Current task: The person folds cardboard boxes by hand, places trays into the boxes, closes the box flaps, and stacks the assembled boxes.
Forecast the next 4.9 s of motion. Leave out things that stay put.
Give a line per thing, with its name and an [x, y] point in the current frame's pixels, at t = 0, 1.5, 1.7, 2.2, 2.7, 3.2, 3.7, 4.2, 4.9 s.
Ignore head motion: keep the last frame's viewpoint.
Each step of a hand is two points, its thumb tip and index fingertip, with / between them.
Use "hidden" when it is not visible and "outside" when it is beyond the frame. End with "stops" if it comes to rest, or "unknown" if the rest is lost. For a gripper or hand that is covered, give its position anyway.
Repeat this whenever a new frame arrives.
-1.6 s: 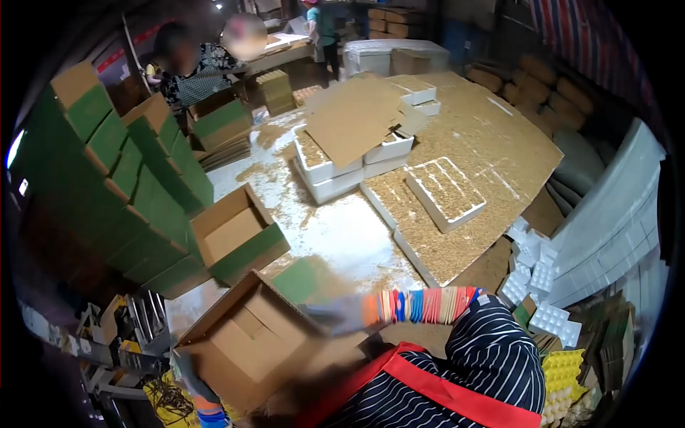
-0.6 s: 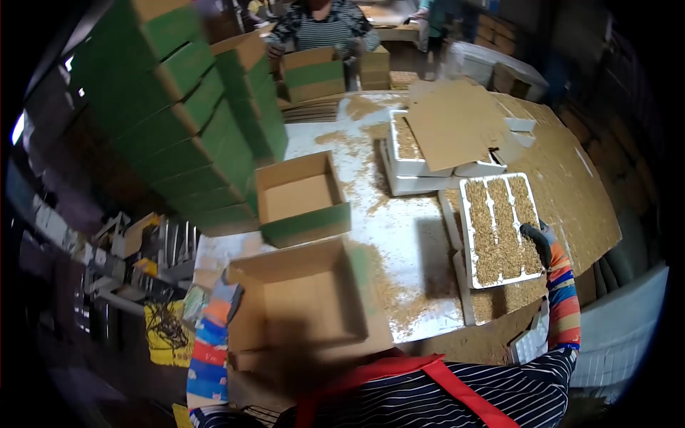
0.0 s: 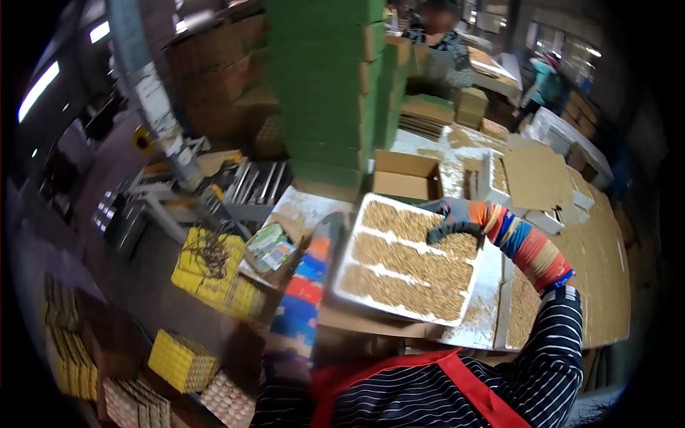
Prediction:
green and brown cardboard box: [380, 319] [399, 269] [390, 271] [395, 273] [428, 253] [446, 162] [413, 172] stops
green and brown cardboard box: [437, 284] [437, 284] [437, 284] [437, 284] [437, 284] [437, 284] [369, 287] [389, 287] [367, 255]
flat brown cardboard sheet: [535, 177] [437, 191] [380, 272] [406, 169] stops
left hand: [351, 224]/[353, 216] [337, 232]/[332, 211] [315, 239]/[323, 228] [338, 251]/[355, 252] [386, 251]/[386, 229] [378, 182]/[377, 174] [326, 287]/[330, 265] [343, 295]/[356, 283] [363, 277]/[358, 269]
right hand: [429, 237]/[415, 225] [484, 225]/[475, 209] [432, 306]/[420, 295] [472, 276]/[462, 268] [469, 273]/[460, 265] [476, 186]/[475, 180] [463, 202]/[470, 196] [425, 286]/[415, 268] [413, 296]/[392, 263]

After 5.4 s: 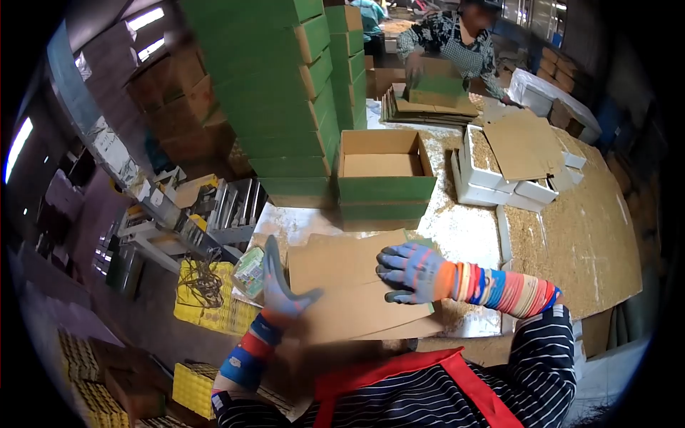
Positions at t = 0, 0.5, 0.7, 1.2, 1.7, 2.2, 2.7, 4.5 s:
green and brown cardboard box: [353, 287] [364, 265] [370, 271] [377, 273] [379, 275] [379, 320] [378, 268] [383, 272]
white foam tray of husks: [536, 299] [536, 299] [536, 299] [523, 301] [500, 225] [393, 258] [369, 275] hidden
left hand: [322, 293]/[273, 243] [289, 312]/[292, 308] [303, 265]/[296, 242] [311, 261]/[308, 235] [321, 266]/[319, 237] [316, 252]/[311, 234] [259, 270]/[257, 266] [323, 277]/[334, 271]
right hand: [391, 296]/[380, 272] [416, 301]/[426, 259] [432, 306]/[447, 268] [523, 325]/[521, 326] [532, 269]/[520, 259] [455, 245]/[441, 248] [407, 273]/[413, 249] [439, 277]/[426, 254]

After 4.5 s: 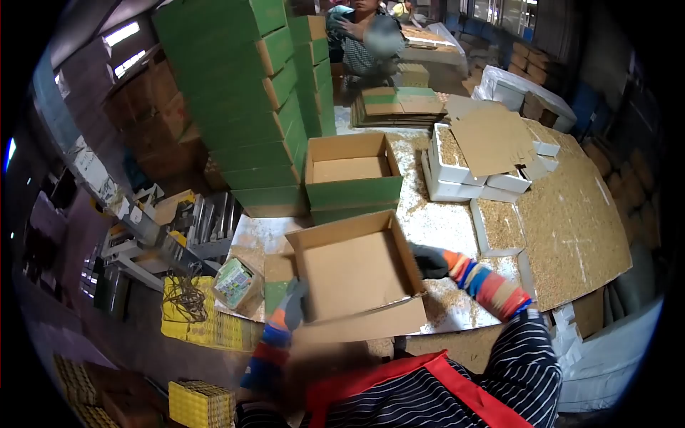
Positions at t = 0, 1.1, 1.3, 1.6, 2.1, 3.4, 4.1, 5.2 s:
green and brown cardboard box: [355, 273] [349, 143] [339, 152] stops
green and brown cardboard box: [280, 284] [280, 284] [280, 284] [328, 285] [410, 281] [456, 255] [416, 265] [419, 258]
white foam tray of husks: [499, 225] [499, 225] [499, 225] [499, 225] [499, 225] [499, 225] [499, 225] [496, 242]
left hand: [299, 283]/[310, 277] [311, 194]/[306, 188] [281, 253]/[270, 240] [262, 326]/[262, 320] [354, 310]/[330, 298] [392, 274]/[393, 273] [352, 262]/[345, 263] [369, 252]/[362, 237]
right hand: [413, 274]/[398, 252] [388, 153]/[383, 150] [388, 158]/[381, 157] [366, 267]/[374, 243] [433, 289]/[441, 262] [464, 298]/[436, 260] [453, 260]/[459, 227] [503, 238]/[516, 235]

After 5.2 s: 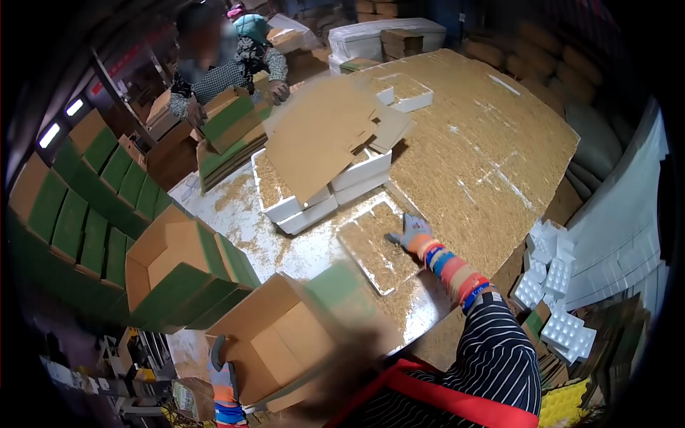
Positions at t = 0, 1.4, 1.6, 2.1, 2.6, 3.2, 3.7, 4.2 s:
green and brown cardboard box: [273, 342] [318, 397] [286, 344] stops
white foam tray of husks: [383, 243] [278, 353] [292, 344] [281, 353] [292, 346] stops
flat brown cardboard sheet: [318, 137] [318, 137] [318, 137] [318, 137] [312, 140] [248, 193] [228, 244] [267, 340]
small printed leaflet: hidden hidden hidden hidden hidden [188, 376] [265, 349] hidden
small carton of leaflets: [190, 398] [190, 398] [190, 398] [190, 398] [223, 377] [216, 384] stops
left hand: [229, 358]/[223, 341] [217, 359]/[217, 350] [228, 346]/[223, 335] [207, 396]/[189, 391] [228, 373]/[222, 366] [183, 374]/[175, 371] [233, 334]/[230, 325] [174, 374]/[172, 367]
right hand: [388, 236]/[408, 216] [256, 338]/[256, 321] [280, 326]/[275, 317] [300, 350]/[291, 330] [283, 239]/[271, 208] [272, 242]/[246, 227] [256, 310]/[234, 304] [308, 343]/[290, 346]

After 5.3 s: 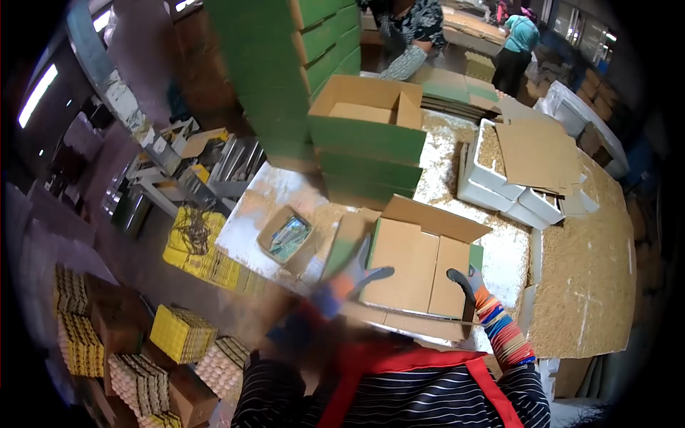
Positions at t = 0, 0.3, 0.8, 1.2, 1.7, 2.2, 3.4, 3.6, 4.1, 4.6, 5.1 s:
green and brown cardboard box: [420, 267] [470, 202] [380, 96] [391, 95] stops
green and brown cardboard box: [348, 251] [348, 251] [348, 251] [348, 251] [402, 279] [431, 256] [399, 248] [404, 229] [416, 263] [426, 257] [424, 270]
white foam tray of husks: hidden hidden hidden hidden hidden [555, 328] [555, 328] [555, 328] [555, 328] [539, 324] [528, 231]
left hand: [390, 267]/[376, 234] [363, 186]/[346, 162] [320, 148]/[321, 145] [343, 151]/[343, 145] [360, 322]/[368, 285] [368, 243]/[387, 236] [349, 243]/[354, 221] [335, 253]/[337, 230] [364, 252]/[367, 221] [376, 256]/[385, 225] [374, 254]/[381, 227]
right hand: [452, 269]/[451, 261] [516, 231]/[503, 221] [433, 103]/[429, 102] [444, 107]/[427, 116] [406, 320]/[397, 301] [457, 254]/[459, 224] [450, 251]/[469, 217] [469, 269]/[477, 234] [473, 326]/[490, 307] [543, 342]/[546, 346] [557, 276]/[549, 259]

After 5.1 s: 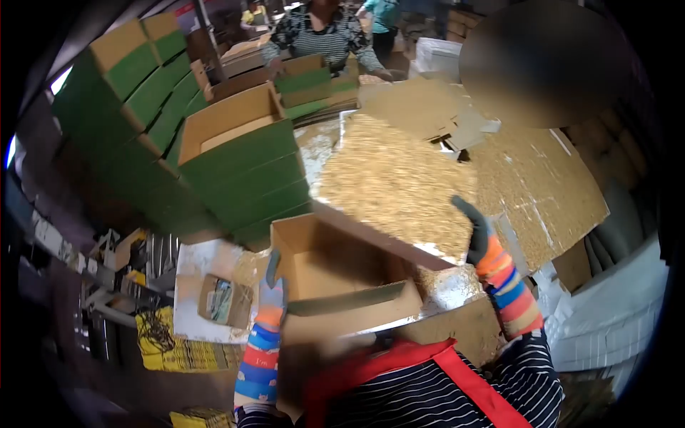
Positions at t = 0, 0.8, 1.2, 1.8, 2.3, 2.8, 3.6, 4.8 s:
green and brown cardboard box: [337, 273] [340, 266] [340, 266] [340, 266] [340, 266] [343, 266] [378, 71] [219, 113]
green and brown cardboard box: [272, 300] [272, 300] [272, 300] [272, 300] [272, 300] [272, 300] [272, 300] [334, 270]
white foam tray of husks: [396, 190] [334, 265] [331, 267] [337, 264] hidden hidden hidden hidden
flat brown cardboard sheet: [412, 107] [412, 107] [412, 107] [398, 118] [327, 265] [336, 271] [336, 271] hidden
left hand: [281, 281]/[275, 256] [250, 305]/[245, 294] [259, 326]/[255, 329] [231, 302]/[225, 298] [299, 274]/[290, 242] [279, 284]/[280, 270] [174, 169]/[166, 160] [293, 320]/[300, 293]
right hand: [455, 212]/[440, 201] [363, 248]/[364, 227] [351, 244]/[349, 229] [391, 162]/[381, 147] [385, 278]/[368, 278] [404, 241]/[391, 230] [428, 107]/[414, 98] [361, 293]/[350, 278]

